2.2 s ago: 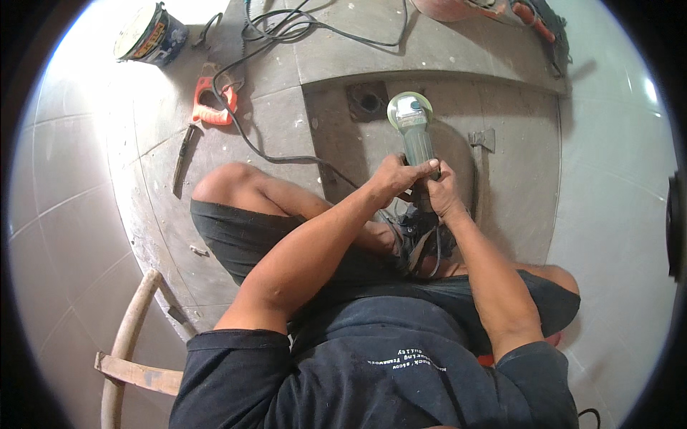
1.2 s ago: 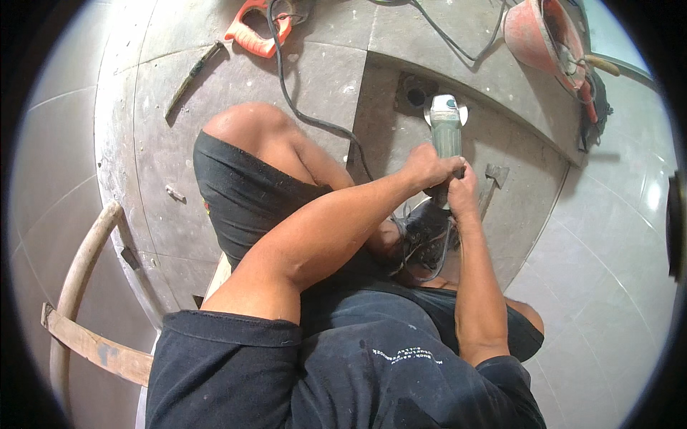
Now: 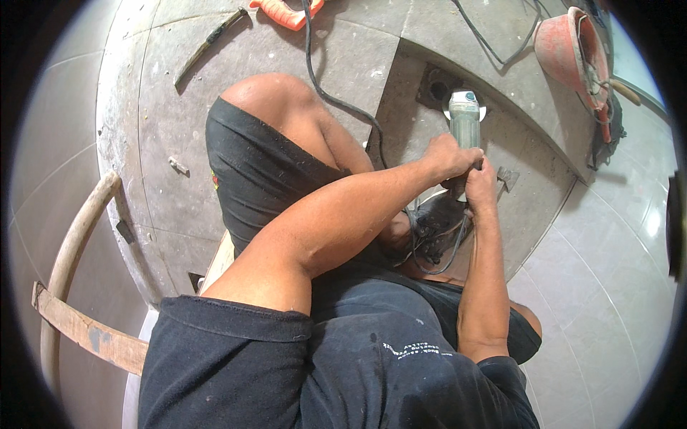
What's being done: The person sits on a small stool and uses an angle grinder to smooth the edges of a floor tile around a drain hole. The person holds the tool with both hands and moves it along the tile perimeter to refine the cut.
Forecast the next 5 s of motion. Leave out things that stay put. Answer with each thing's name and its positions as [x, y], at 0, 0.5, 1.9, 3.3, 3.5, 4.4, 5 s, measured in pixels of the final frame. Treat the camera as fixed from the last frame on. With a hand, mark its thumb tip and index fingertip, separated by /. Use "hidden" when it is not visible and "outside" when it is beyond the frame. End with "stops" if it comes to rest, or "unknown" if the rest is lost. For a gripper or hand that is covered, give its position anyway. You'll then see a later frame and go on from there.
green angle grinder: [465, 130] [464, 129] [467, 130] [465, 144] [463, 145] [407, 105] [446, 133]
left hand: [477, 155]/[453, 155] [476, 155]/[451, 155] [478, 156]/[455, 158] [477, 168]/[455, 164] [475, 173]/[455, 166] [420, 135]/[400, 119] [459, 159]/[439, 149]
right hand: [464, 161]/[462, 157] [464, 162]/[461, 157] [465, 165]/[463, 159] [451, 176]/[459, 170] [443, 176]/[457, 171] [379, 137]/[406, 134] [424, 163]/[444, 156]

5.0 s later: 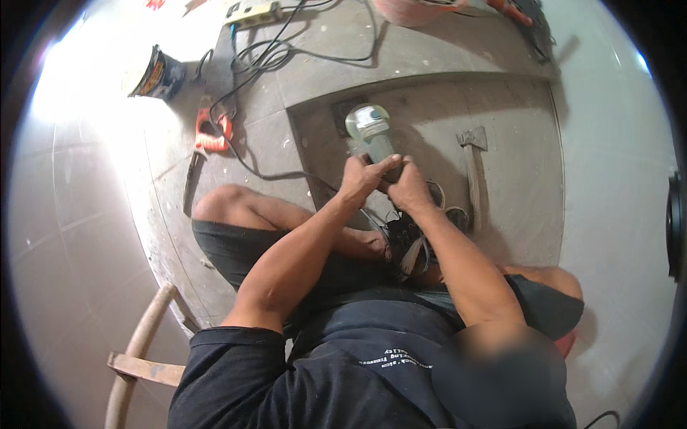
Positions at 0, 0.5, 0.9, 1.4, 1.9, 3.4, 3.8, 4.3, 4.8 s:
green angle grinder: [378, 145] [405, 138] [400, 139] [399, 135] [399, 132] [390, 130] [388, 130] [422, 134] [382, 133]
left hand: [395, 157]/[385, 161] [418, 151]/[413, 153] [417, 153]/[407, 153] [415, 149]/[405, 153] [416, 141]/[410, 150] [408, 138]/[405, 152] [406, 138]/[403, 153] [434, 153]/[424, 156] [401, 135]/[401, 151]
right hand: [375, 179]/[396, 163] [399, 170]/[426, 158] [392, 170]/[418, 154] [397, 167]/[416, 151] [400, 162]/[422, 146] [403, 159]/[417, 143] [400, 160]/[415, 144] [421, 171]/[431, 162] [398, 164]/[404, 149]

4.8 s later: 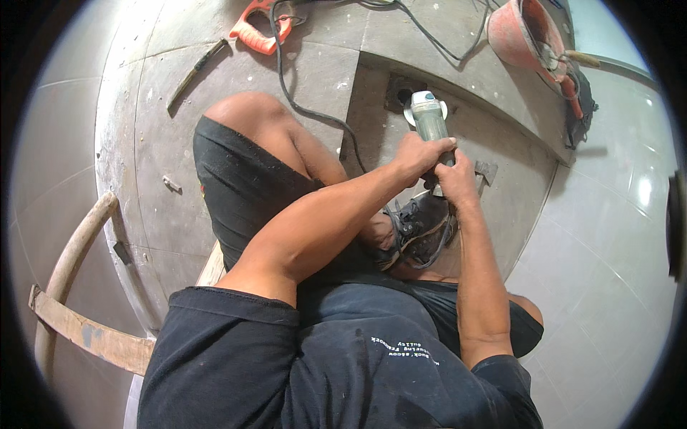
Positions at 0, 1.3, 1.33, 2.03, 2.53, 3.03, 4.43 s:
green angle grinder: [432, 129] [427, 121] [427, 121] [443, 127] [434, 136] [430, 145] [406, 131]
left hand: [453, 142]/[436, 152] [450, 131]/[433, 144] [449, 131]/[432, 143] [464, 143]/[452, 151] [459, 144]/[456, 155] [443, 161]/[450, 169] [409, 147]/[413, 161]
right hand: [434, 164]/[440, 153] [432, 154]/[437, 146] [432, 154]/[436, 146] [450, 166]/[455, 151] [454, 176]/[458, 137] [441, 200]/[456, 156] [429, 176]/[433, 143]

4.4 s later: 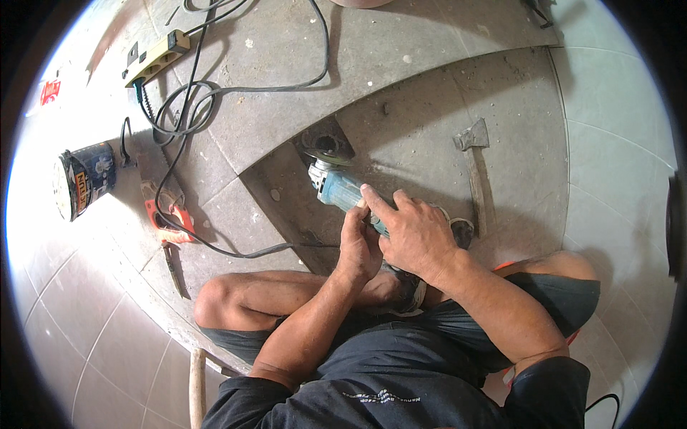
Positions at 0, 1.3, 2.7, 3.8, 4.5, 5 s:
green angle grinder: [345, 192] [346, 185] [357, 189] [364, 171] stops
left hand: [359, 203]/[380, 199] [362, 194]/[383, 189] [375, 194]/[385, 192] [377, 187]/[376, 181] [371, 184]/[373, 181] [375, 185]/[376, 185]
right hand: [390, 230]/[374, 189] [391, 219]/[375, 182] [391, 233]/[390, 188] [391, 209]/[384, 187] stops

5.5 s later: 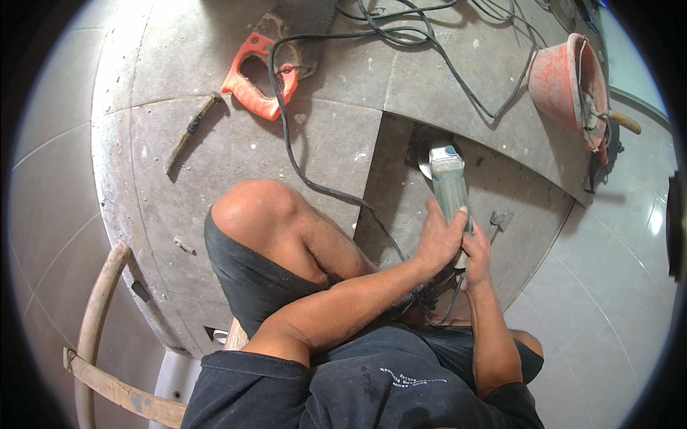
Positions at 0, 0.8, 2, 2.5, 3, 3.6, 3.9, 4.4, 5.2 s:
green angle grinder: [450, 191] [446, 198] [423, 199] stops
left hand: [462, 209]/[441, 205] [458, 223]/[435, 207] [439, 225]/[413, 211] [438, 222]/[410, 205] stops
right hand: [461, 231]/[452, 212] [452, 250]/[454, 224] [409, 242]/[422, 225] [411, 237]/[420, 223] stops

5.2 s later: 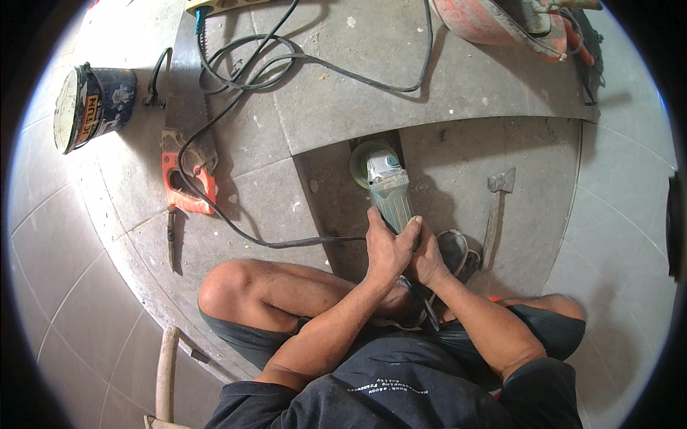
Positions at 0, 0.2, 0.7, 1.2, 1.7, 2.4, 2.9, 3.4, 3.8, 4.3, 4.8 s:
green angle grinder: [391, 199] [391, 200] [391, 199] [391, 196] [392, 198] [461, 218] [520, 256] [504, 250] [520, 272] [548, 276] [473, 193]
left hand: [416, 218]/[387, 211] [415, 218]/[386, 210] [415, 218]/[386, 209] [416, 214]/[386, 207] [420, 222]/[385, 215] [470, 255]/[448, 233] [454, 303]/[477, 299] [461, 302]/[455, 293] [477, 311]/[470, 315] [493, 315]/[486, 313] [213, 194]/[203, 179]
right hand: [394, 243]/[403, 224] [393, 244]/[402, 225] [395, 241]/[403, 224] [397, 242]/[403, 220] [398, 248]/[404, 225] [443, 256]/[455, 242] [499, 277]/[488, 255] [487, 259]/[475, 246] [510, 277]/[493, 264] [541, 285]/[522, 261] [448, 249]/[489, 210]

